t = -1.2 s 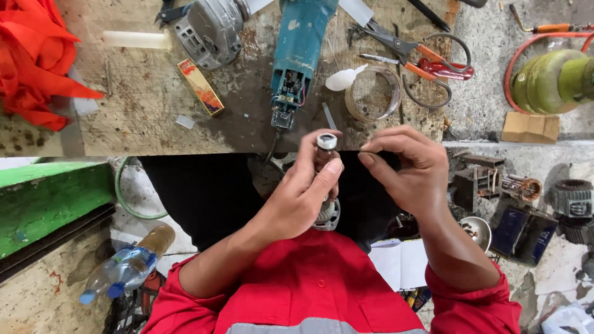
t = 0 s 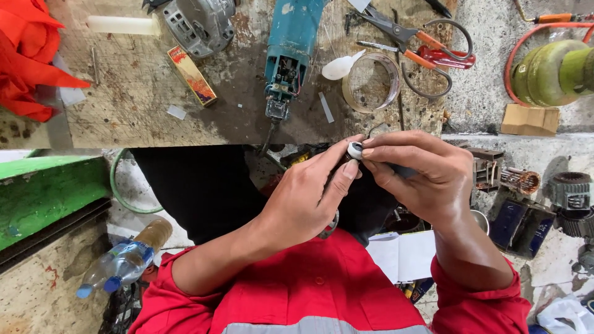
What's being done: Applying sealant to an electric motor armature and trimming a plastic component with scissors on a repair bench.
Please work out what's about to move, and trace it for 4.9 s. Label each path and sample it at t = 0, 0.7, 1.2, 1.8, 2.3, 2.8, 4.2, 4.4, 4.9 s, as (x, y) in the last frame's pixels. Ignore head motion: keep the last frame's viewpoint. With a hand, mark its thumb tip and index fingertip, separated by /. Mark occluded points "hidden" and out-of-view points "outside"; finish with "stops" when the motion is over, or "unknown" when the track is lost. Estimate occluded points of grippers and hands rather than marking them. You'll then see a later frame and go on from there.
electric motor armature with white-wrapped bearing: (338, 188) (339, 187) (339, 188) (342, 190) (342, 193) (340, 195) (331, 197) (329, 197) (328, 193)
left hand: (353, 161)/(362, 131) (356, 164)/(359, 142) (358, 166)/(362, 144) (361, 167)/(366, 154) (362, 170)/(365, 161) (358, 172)/(365, 164) (346, 172)/(354, 177) (341, 172)/(352, 174) (342, 178)/(352, 154)
right hand: (364, 158)/(365, 155) (365, 161)/(366, 160) (366, 160)/(369, 158) (368, 160)/(371, 162) (374, 158)/(372, 158) (371, 165)/(370, 157) (360, 167)/(359, 160) (354, 168)/(353, 162) (353, 173)/(354, 166)

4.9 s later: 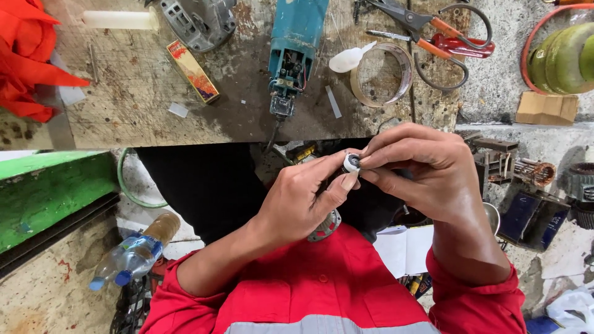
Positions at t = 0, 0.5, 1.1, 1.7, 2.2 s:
left hand: (350, 179)/(360, 153) (352, 178)/(364, 147) (355, 175)/(370, 149) (353, 168)/(370, 147) (352, 175)/(367, 166)
right hand: (361, 173)/(362, 166) (362, 173)/(365, 166) (368, 171)/(365, 166) (374, 169)/(360, 163) (363, 174)/(370, 154)

